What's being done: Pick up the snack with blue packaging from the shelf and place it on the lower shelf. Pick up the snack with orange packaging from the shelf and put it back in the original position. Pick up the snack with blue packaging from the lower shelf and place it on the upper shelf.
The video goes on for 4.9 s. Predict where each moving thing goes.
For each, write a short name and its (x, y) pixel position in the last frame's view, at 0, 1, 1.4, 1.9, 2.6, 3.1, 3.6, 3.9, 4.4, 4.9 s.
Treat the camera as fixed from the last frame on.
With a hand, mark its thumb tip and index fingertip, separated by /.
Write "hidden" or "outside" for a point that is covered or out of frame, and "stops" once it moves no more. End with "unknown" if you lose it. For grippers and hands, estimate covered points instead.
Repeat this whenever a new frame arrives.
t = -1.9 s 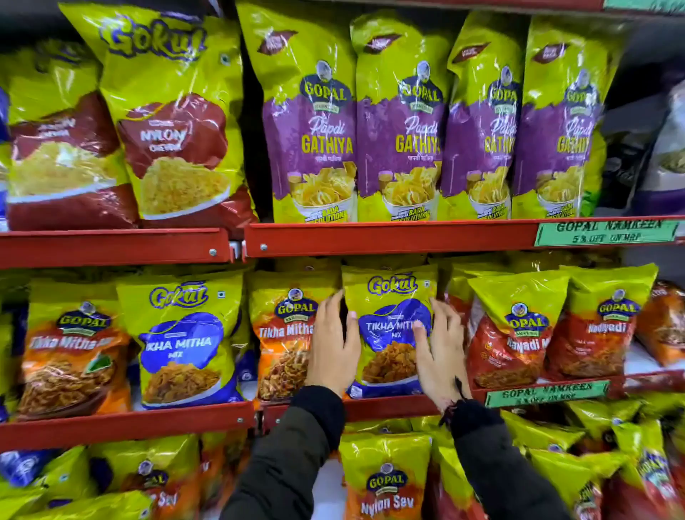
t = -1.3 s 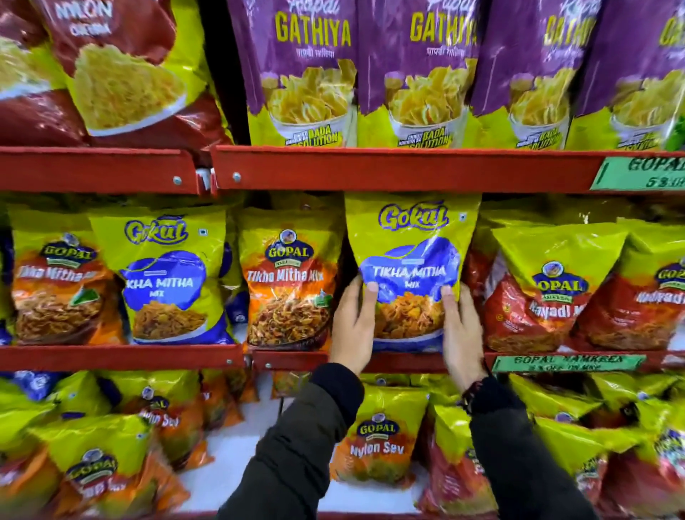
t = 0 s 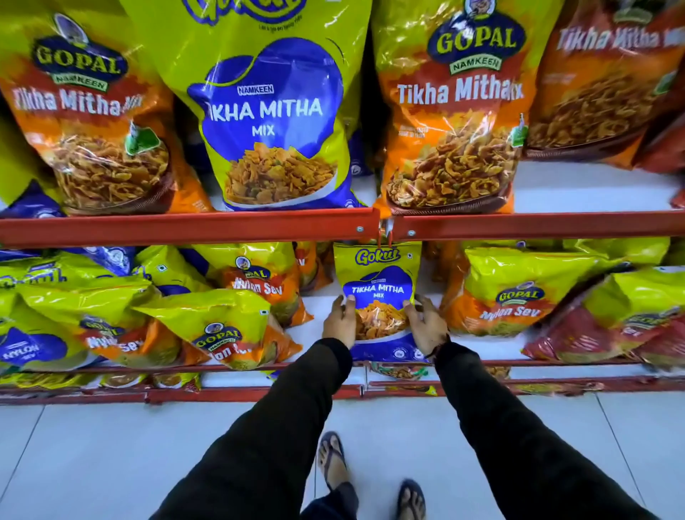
blue and yellow Gokul Tikha Mitha Mix packet: (378, 300) (371, 322) stops
orange and yellow Gopal Tikha Mitha Mix packet: (91, 107) (64, 102) (111, 109) (27, 119) (491, 284) (592, 276) outside (630, 96) (616, 95) (616, 95)
left hand: (350, 297)/(347, 297) outside outside/(13, 91) outside (387, 219)/(397, 220) (529, 206)/(544, 228) outside/(635, 45) outside/(636, 25) (624, 120)/(645, 73) (361, 286)/(348, 272)
right hand: (406, 305)/(412, 300) (97, 94)/(141, 90) (130, 86)/(154, 88) (57, 48)/(92, 118) (677, 233)/(671, 273) outside outside outside outside (422, 295)/(413, 293)

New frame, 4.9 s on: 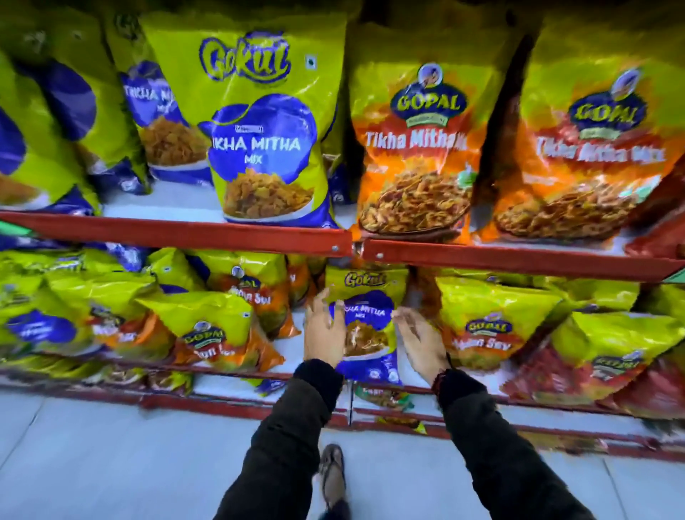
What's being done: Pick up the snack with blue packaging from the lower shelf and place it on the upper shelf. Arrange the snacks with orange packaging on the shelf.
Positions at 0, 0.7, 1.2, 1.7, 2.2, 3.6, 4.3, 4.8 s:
blue and yellow Gokul Tikha Mitha Mix packet: (365, 322) (345, 337) (155, 380) outside (88, 127) (123, 133) stops
left hand: (338, 302)/(330, 289) (330, 326)/(335, 321) (180, 319)/(181, 300) (14, 122)/(29, 104) (54, 108)/(90, 111) (124, 108)/(111, 60) (177, 66)/(188, 78) (237, 47)/(235, 34)
right hand: (396, 317)/(389, 315) (387, 329)/(383, 340) (270, 330)/(271, 314) (101, 118)/(149, 100) (163, 110)/(170, 115) (201, 96)/(250, 41) (325, 74)/(324, 125) (456, 72)/(436, 71)

